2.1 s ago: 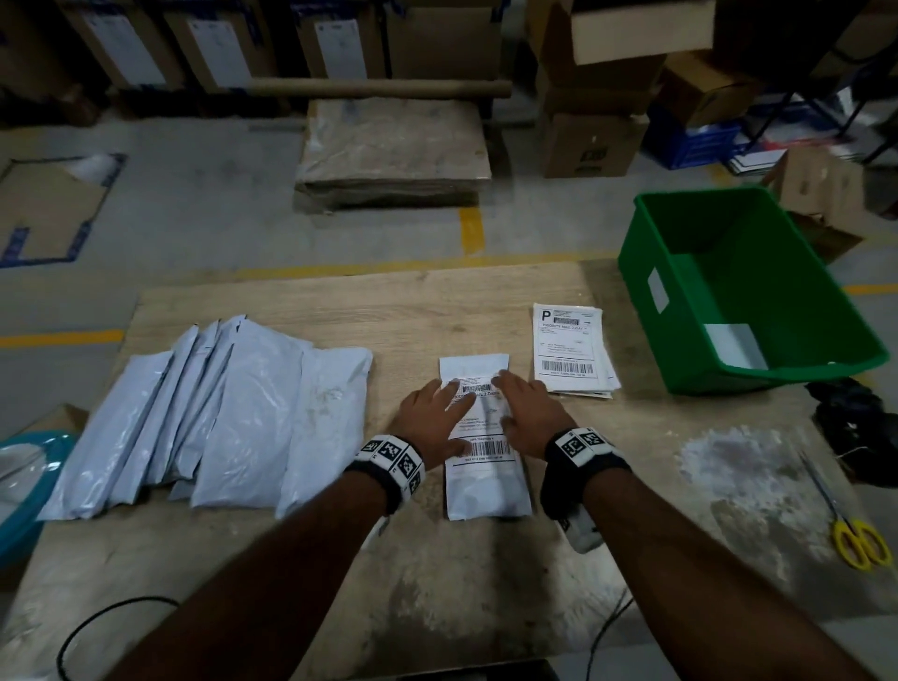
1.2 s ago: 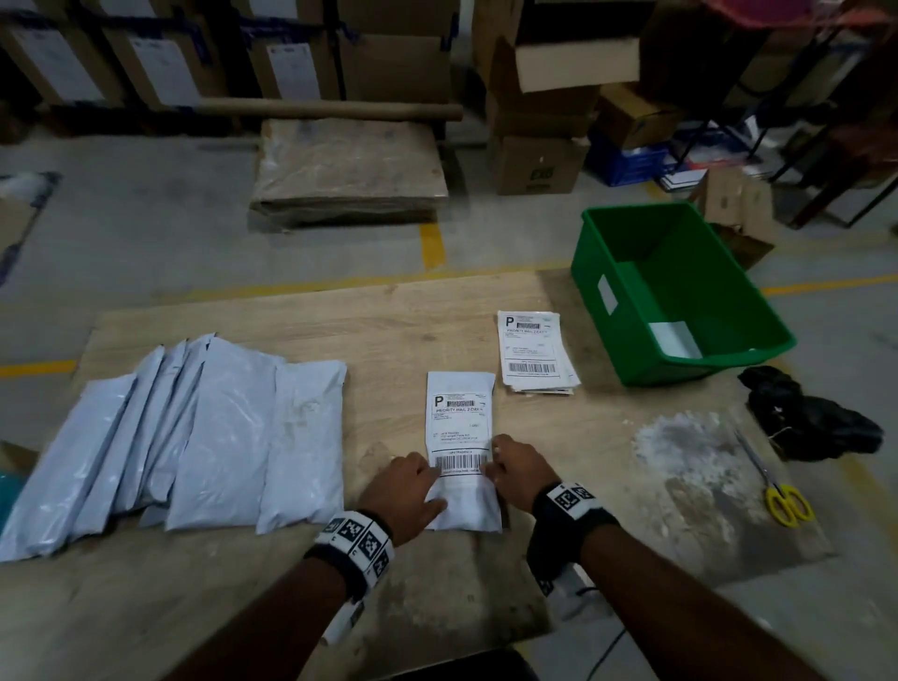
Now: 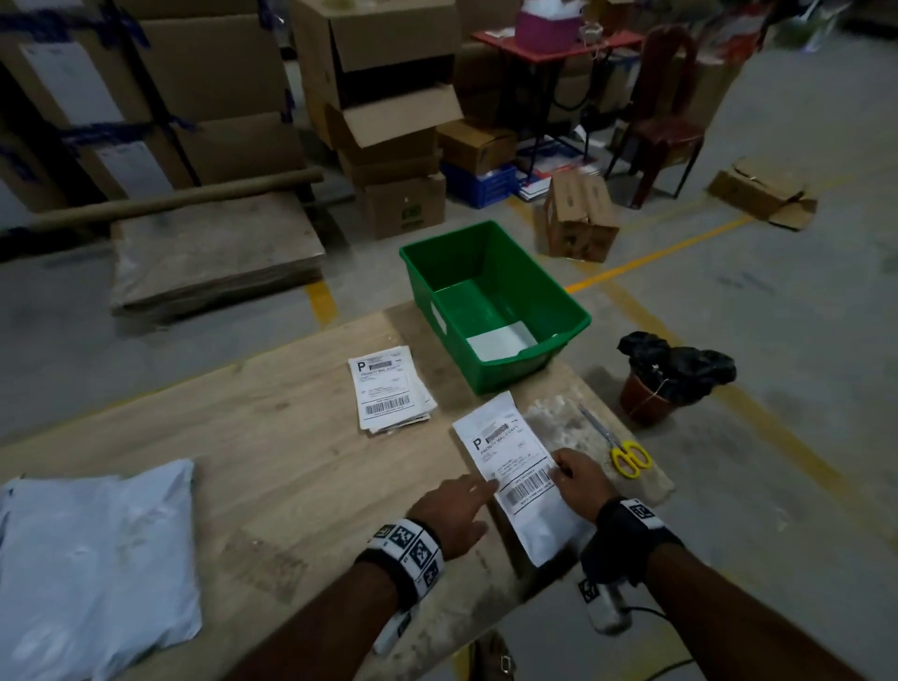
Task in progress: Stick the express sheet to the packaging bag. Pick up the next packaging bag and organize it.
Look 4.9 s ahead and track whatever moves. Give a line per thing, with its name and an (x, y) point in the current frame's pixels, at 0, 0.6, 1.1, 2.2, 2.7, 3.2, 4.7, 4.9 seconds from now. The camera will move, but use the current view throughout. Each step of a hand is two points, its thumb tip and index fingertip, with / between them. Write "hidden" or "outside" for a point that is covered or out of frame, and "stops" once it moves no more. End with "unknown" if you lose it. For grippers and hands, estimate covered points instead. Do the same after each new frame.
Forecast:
white mailer bag with shipping label: (518, 476) (521, 468) (533, 459) stops
plain white mailer bag: (152, 559) (152, 559) (152, 559) (166, 554) (263, 503) (333, 511) (341, 522) (337, 524)
left hand: (484, 521)/(494, 474) (502, 504)/(505, 474) (382, 470)/(383, 450) (136, 585)/(116, 549) (242, 541)/(230, 485) (314, 534)/(308, 496) (349, 541)/(314, 468) (342, 563)/(311, 477)
right hand: (551, 471)/(546, 471) (556, 465)/(554, 439) (445, 466)/(433, 450) (179, 583)/(176, 546) (268, 530)/(267, 487) (356, 531)/(351, 484) (343, 532)/(324, 469) (344, 551)/(325, 470)

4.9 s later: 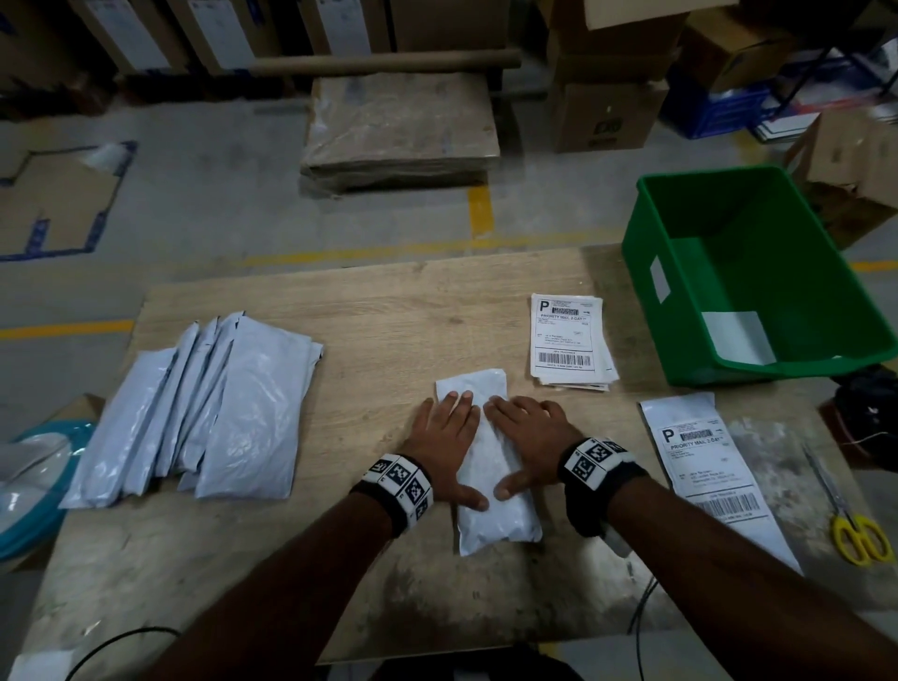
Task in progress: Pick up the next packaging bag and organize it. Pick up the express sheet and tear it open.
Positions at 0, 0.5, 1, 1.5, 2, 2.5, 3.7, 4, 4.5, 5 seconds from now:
left hand: (488, 502)/(473, 405) (475, 468)/(472, 397) (478, 472)/(469, 418) (484, 475)/(469, 408) (474, 500)/(462, 394) (462, 492)/(473, 437) (486, 460)/(483, 390) (520, 414)/(513, 380) (548, 347)/(536, 329) (546, 323)/(536, 290)
right hand: (495, 494)/(489, 404) (491, 476)/(484, 405) (501, 504)/(479, 437) (482, 492)/(481, 436) (485, 497)/(489, 410) (500, 496)/(491, 443) (520, 479)/(523, 439) (573, 426)/(570, 406) (580, 385)/(574, 351) (585, 393)/(581, 385)

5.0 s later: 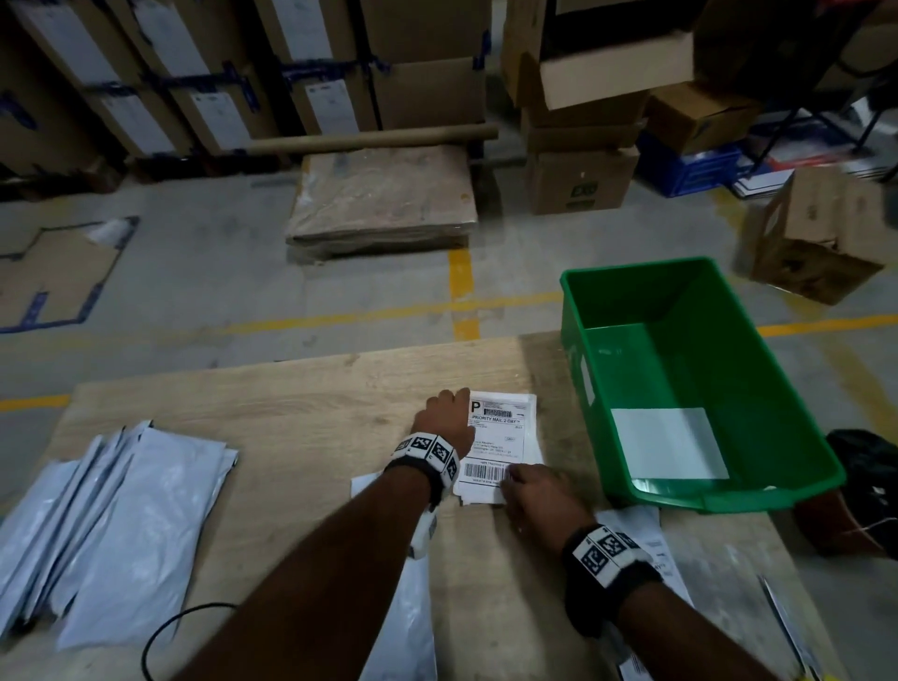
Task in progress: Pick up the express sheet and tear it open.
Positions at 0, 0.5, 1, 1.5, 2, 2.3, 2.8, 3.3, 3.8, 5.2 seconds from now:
printed express shipping label: (497, 445) (496, 452) (503, 458) (458, 496) (283, 399) (283, 445) (276, 420) (289, 446) (302, 431) (254, 391)
left hand: (472, 426)/(464, 388) (481, 422)/(479, 418) (484, 452)/(483, 452) (429, 437)/(429, 434) (197, 438)/(228, 429) (185, 431)/(199, 405) (189, 433)/(203, 394) (150, 437)/(197, 397) (163, 420)/(205, 395) (32, 443)/(124, 423)
right hand: (509, 510)/(508, 498) (510, 510)/(504, 489) (510, 514)/(500, 484) (446, 486)/(442, 440) (240, 486)/(222, 418) (194, 445)/(174, 397) (224, 423)/(187, 399) (221, 429)/(205, 385) (207, 436)/(183, 393) (69, 480)/(93, 401)

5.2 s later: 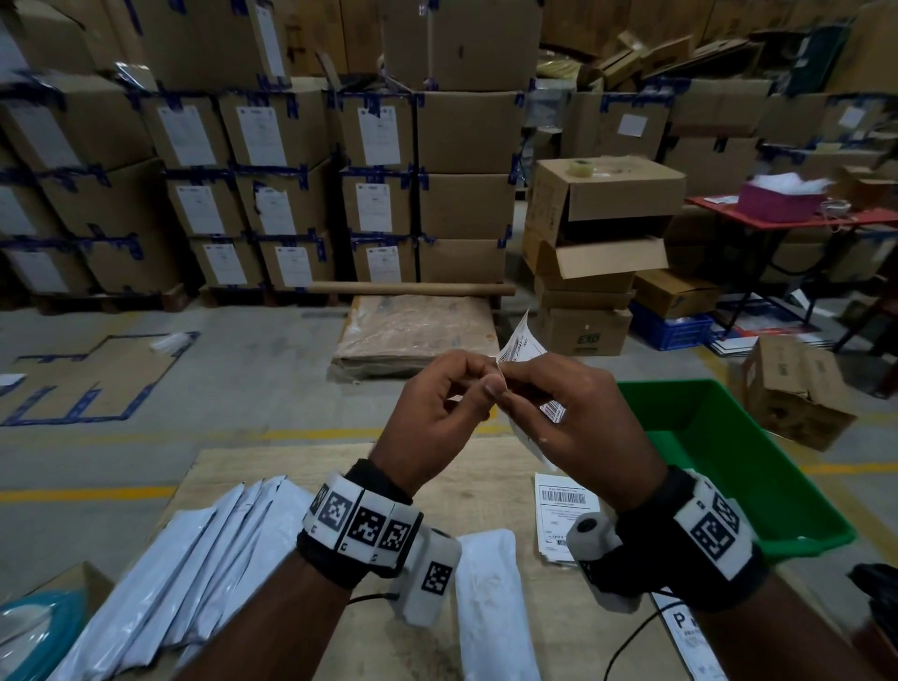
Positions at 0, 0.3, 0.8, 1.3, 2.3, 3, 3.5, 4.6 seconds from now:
printed express shipping label: (530, 386) (531, 383) (532, 391) (520, 398) (526, 421) (545, 443) (564, 428) (584, 460)
translucent label backing paper: hidden hidden hidden hidden hidden (516, 423) (515, 422) (539, 438)
left hand: (495, 377)/(497, 385) (496, 383)/(496, 386) (493, 378)/(498, 384) (494, 379)/(498, 381) (497, 389)/(499, 394) (498, 416)/(499, 423) (476, 413)/(479, 422) (513, 437)/(514, 431)
right hand: (499, 397)/(494, 371) (501, 398)/(494, 375) (502, 398)/(498, 375) (502, 387)/(495, 374) (508, 388)/(508, 394) (554, 415)/(550, 422) (603, 430)/(604, 440) (595, 438)/(603, 430)

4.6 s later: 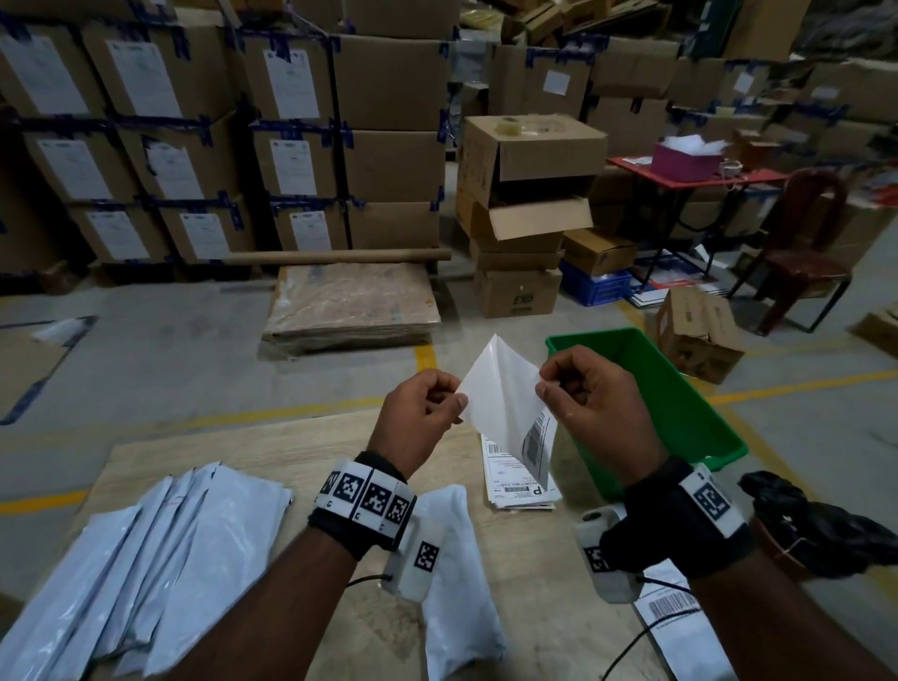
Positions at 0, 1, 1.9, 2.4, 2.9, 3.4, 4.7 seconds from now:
printed express shipping label: (528, 410) (574, 384) (616, 376) (611, 374) (657, 374) (680, 417) (560, 405)
translucent label backing paper: (484, 393) (499, 392) (502, 384) (492, 384) (493, 389) (523, 436) (542, 462)
left hand: (459, 395)/(459, 389) (463, 394)/(461, 399) (457, 384)/(456, 389) (449, 386)/(448, 391) (449, 386)/(450, 389) (481, 407)/(481, 412) (526, 428)/(522, 426)
right hand: (537, 388)/(544, 379) (611, 386)/(614, 351) (674, 374)/(683, 339) (670, 368)/(678, 334) (734, 371)/(745, 334) (680, 389)/(684, 355) (586, 414)/(577, 408)

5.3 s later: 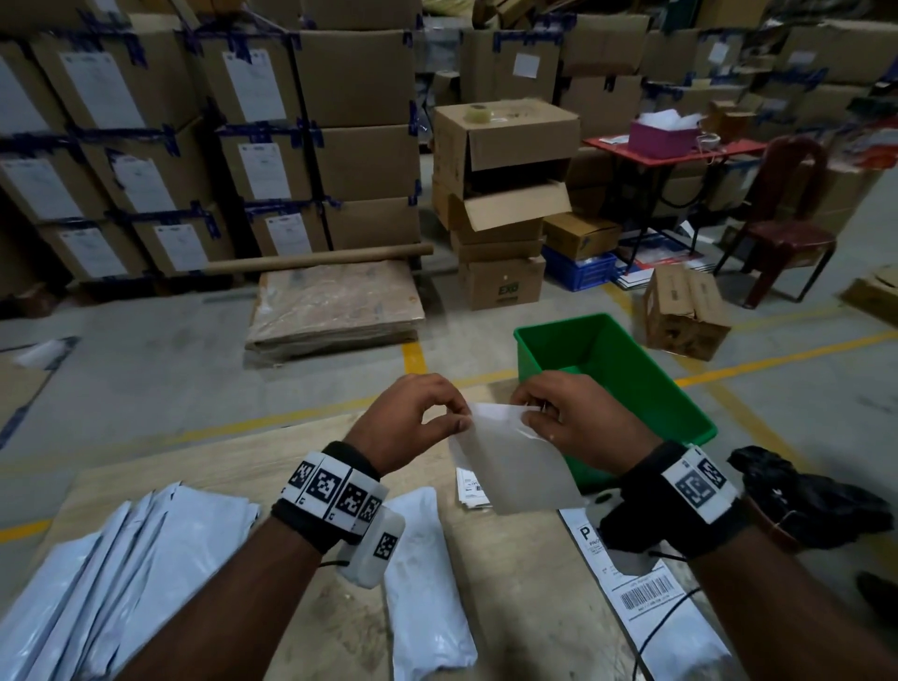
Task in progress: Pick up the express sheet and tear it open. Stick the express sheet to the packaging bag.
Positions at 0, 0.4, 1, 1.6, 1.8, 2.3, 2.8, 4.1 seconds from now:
printed express shipping label: (500, 413) (474, 392) (470, 412) (519, 395) (529, 390) (514, 401) (454, 448) (389, 483)
translucent label backing paper: (514, 461) (497, 439) (559, 432) (600, 391) (601, 437) (620, 434) stops
left hand: (470, 419)/(468, 417) (445, 404)/(445, 405) (451, 393)/(449, 400) (499, 381)/(501, 386) (513, 380)/(511, 389) (487, 397)/(492, 402) (396, 446)/(408, 455) (363, 463)/(354, 480)
right hand: (524, 416)/(515, 410) (537, 404)/(536, 394) (581, 382)/(598, 388) (651, 378)/(654, 391) (634, 429)/(640, 420) (537, 413)/(548, 410) (487, 425)/(498, 426) (384, 520)/(413, 508)

